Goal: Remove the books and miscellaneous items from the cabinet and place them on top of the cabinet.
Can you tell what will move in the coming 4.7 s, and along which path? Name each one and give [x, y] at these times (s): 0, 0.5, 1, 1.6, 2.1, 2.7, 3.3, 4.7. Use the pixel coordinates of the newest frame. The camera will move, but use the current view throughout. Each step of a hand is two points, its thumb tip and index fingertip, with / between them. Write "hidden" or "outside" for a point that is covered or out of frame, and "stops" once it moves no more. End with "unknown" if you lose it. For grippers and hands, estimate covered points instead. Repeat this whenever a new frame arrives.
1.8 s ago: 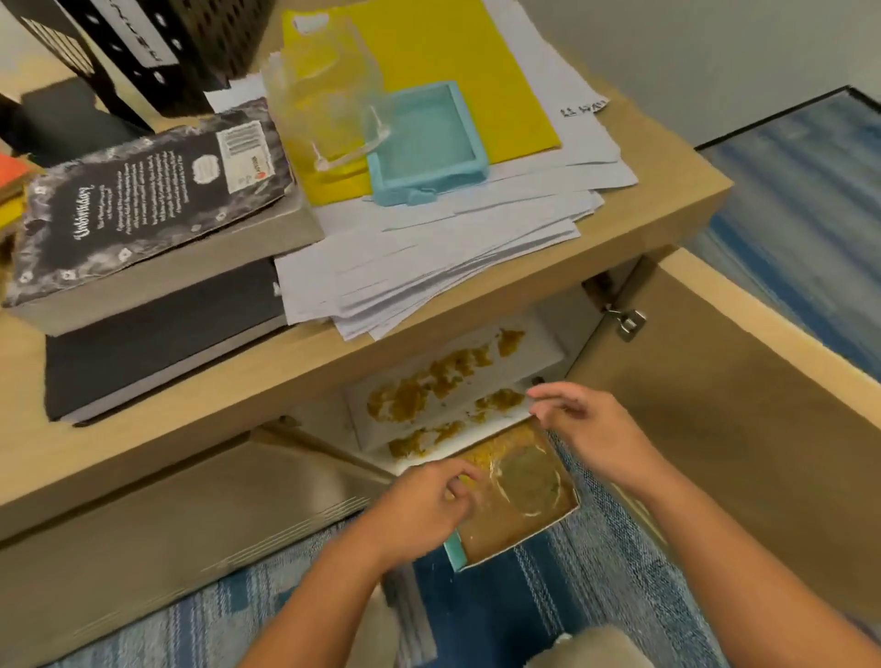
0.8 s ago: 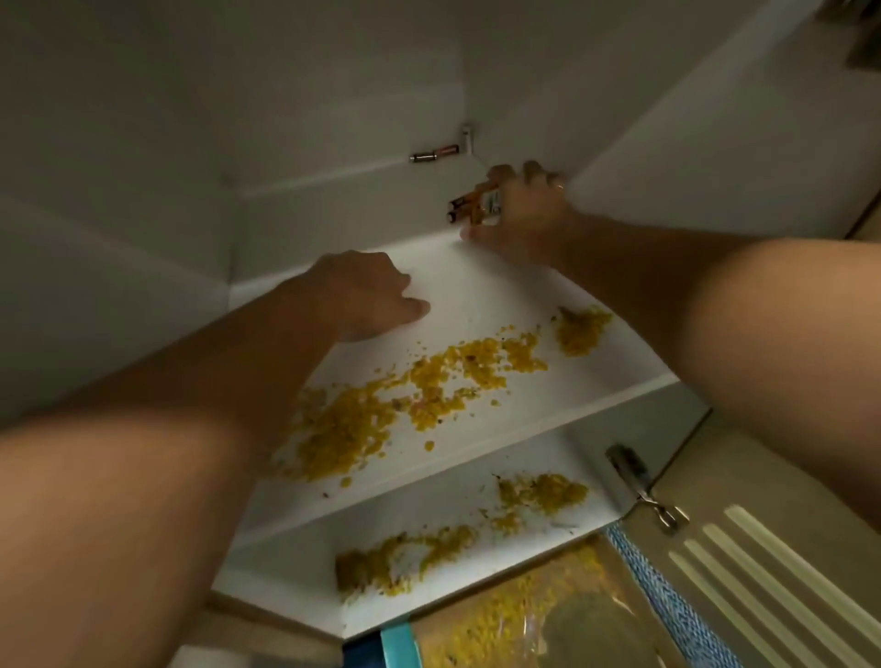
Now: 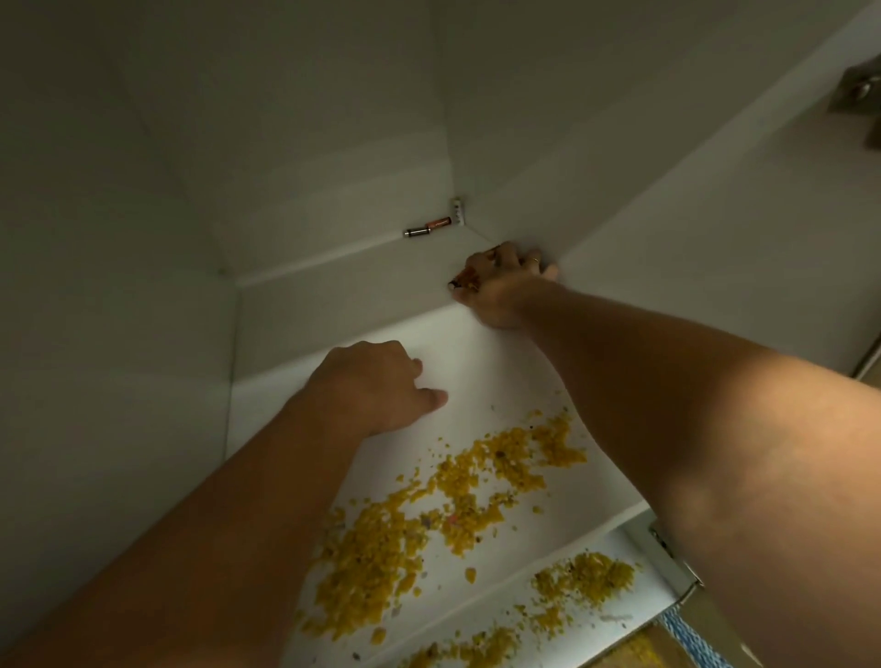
bunch of gold and white batteries: [471, 280] [493, 261] [502, 251] [555, 237] outside outside hidden hidden
bunch of mixed batteries: hidden hidden hidden [546, 304] [594, 299] [532, 273] hidden hidden
left hand: [451, 386]/[425, 356] [450, 386]/[424, 356] [450, 386]/[424, 358] [471, 366]/[443, 320] [592, 310]/[577, 293] [551, 279]/[518, 301] unknown
right hand: [457, 287]/[474, 266] [509, 287]/[490, 259] [496, 267]/[482, 252] [548, 200]/[520, 183] [834, 345]/[761, 321] [868, 392]/[796, 360] unknown

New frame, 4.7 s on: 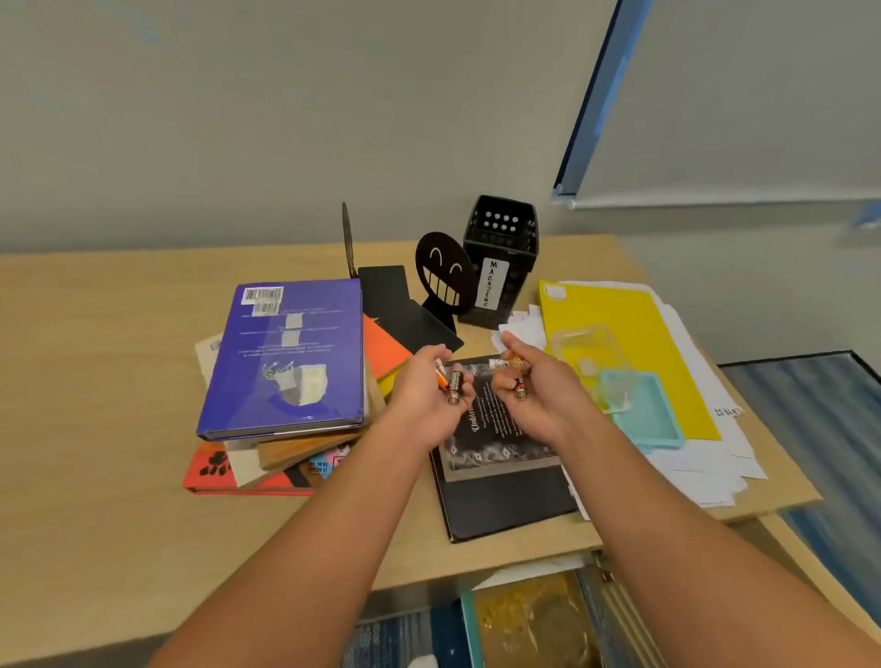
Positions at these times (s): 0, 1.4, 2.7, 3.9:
bunch of gold and white batteries: [519, 380] [529, 351] hidden hidden
bunch of mixed batteries: [450, 381] [500, 355] hidden hidden
bunch of orange, black and white batteries: hidden hidden [560, 394] [537, 375]
left hand: [451, 353]/[457, 360] [623, 552]/[640, 548] [537, 458]/[541, 459] [540, 469]/[540, 448]
right hand: [502, 343]/[493, 338] [656, 525]/[614, 510] [574, 438]/[583, 421] [557, 413]/[559, 393]

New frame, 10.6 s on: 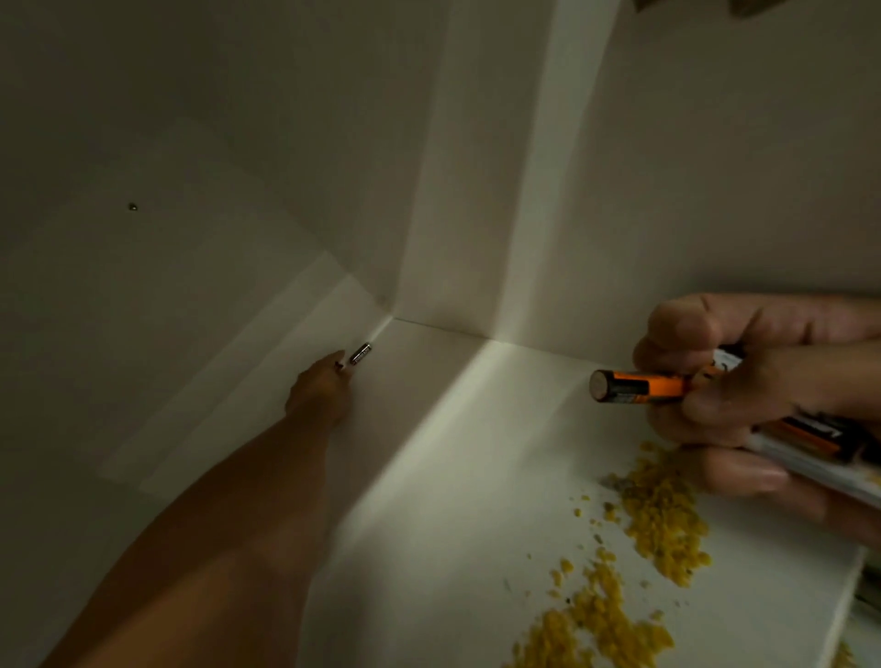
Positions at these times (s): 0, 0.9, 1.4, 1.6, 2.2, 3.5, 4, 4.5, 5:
bunch of orange, black and white batteries: [716, 395] [659, 394] hidden hidden hidden outside outside outside hidden
small bunch of orange, black and white batteries: [352, 359] [332, 341] outside hidden hidden outside outside outside hidden
right hand: [667, 430]/[611, 357] [659, 405]/[662, 335] unknown

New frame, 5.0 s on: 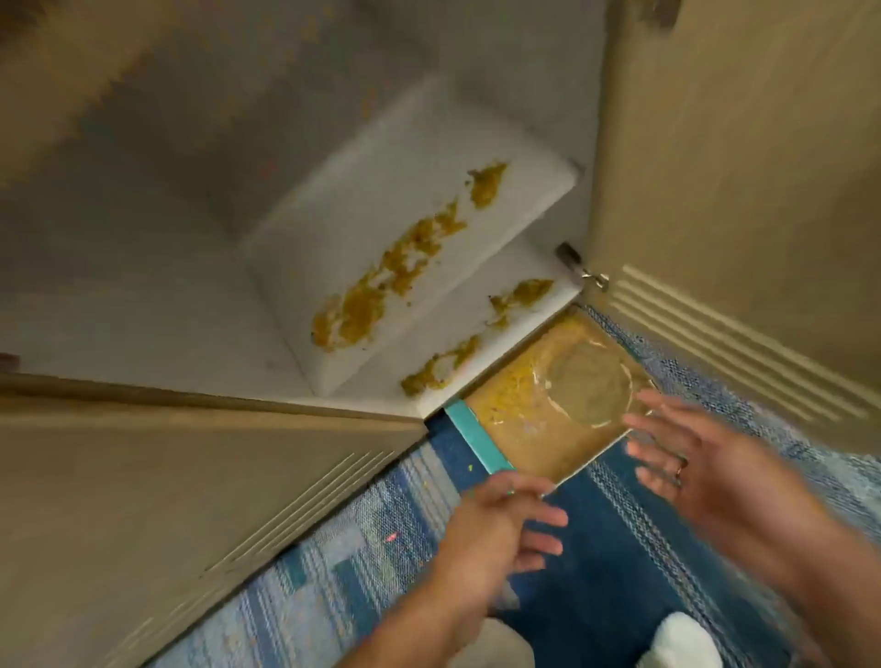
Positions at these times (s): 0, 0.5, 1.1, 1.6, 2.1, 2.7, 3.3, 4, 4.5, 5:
games magazine: hidden [426, 313] [426, 313] [424, 310] [441, 319] [446, 336] [491, 367] [568, 394] [601, 409] hidden
phone with pink and purple back: hidden [477, 235] [477, 235] [474, 239] [474, 237] hidden hidden [489, 255] stops
left hand: [535, 507]/[551, 489] [459, 347]/[468, 344] [409, 280]/[398, 263] [395, 271]/[399, 253] [437, 253]/[435, 239] [435, 300]/[437, 288] [461, 333]/[479, 342] [574, 442]/[573, 394] [510, 347]/[514, 340] unknown
right hand: [654, 412]/[628, 399] [515, 354]/[502, 340] [491, 261]/[493, 246] [463, 270]/[466, 254] [471, 229]/[455, 250] [473, 258]/[458, 244] [539, 314]/[524, 292] [532, 392]/[539, 413] [595, 360]/[582, 351] unknown

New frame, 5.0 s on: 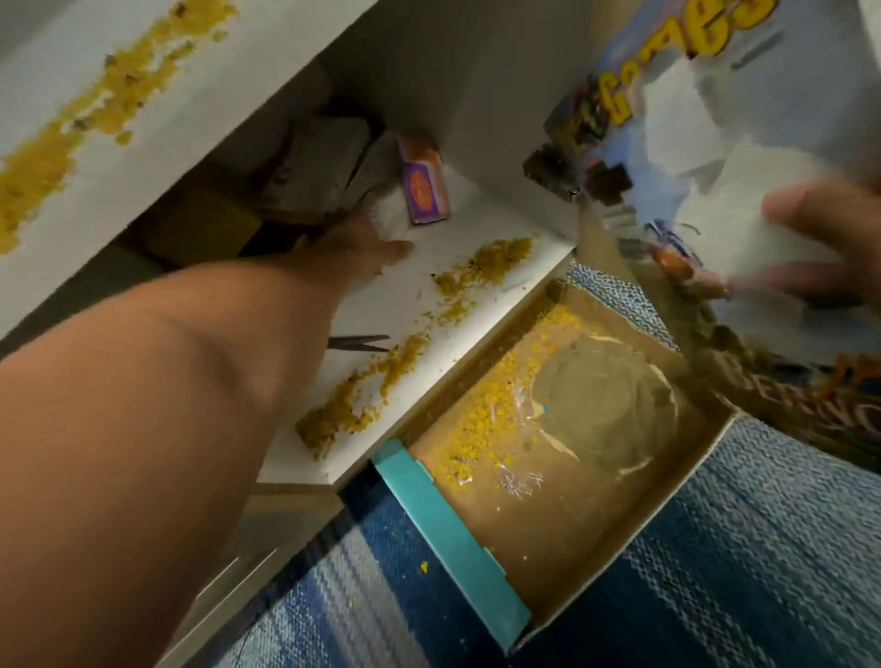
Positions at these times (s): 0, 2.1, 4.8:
games magazine: hidden [687, 227] [750, 512]
white Resilient paperback book: hidden [364, 173] [624, 321]
yellow box: [200, 225] [200, 225] [292, 257]

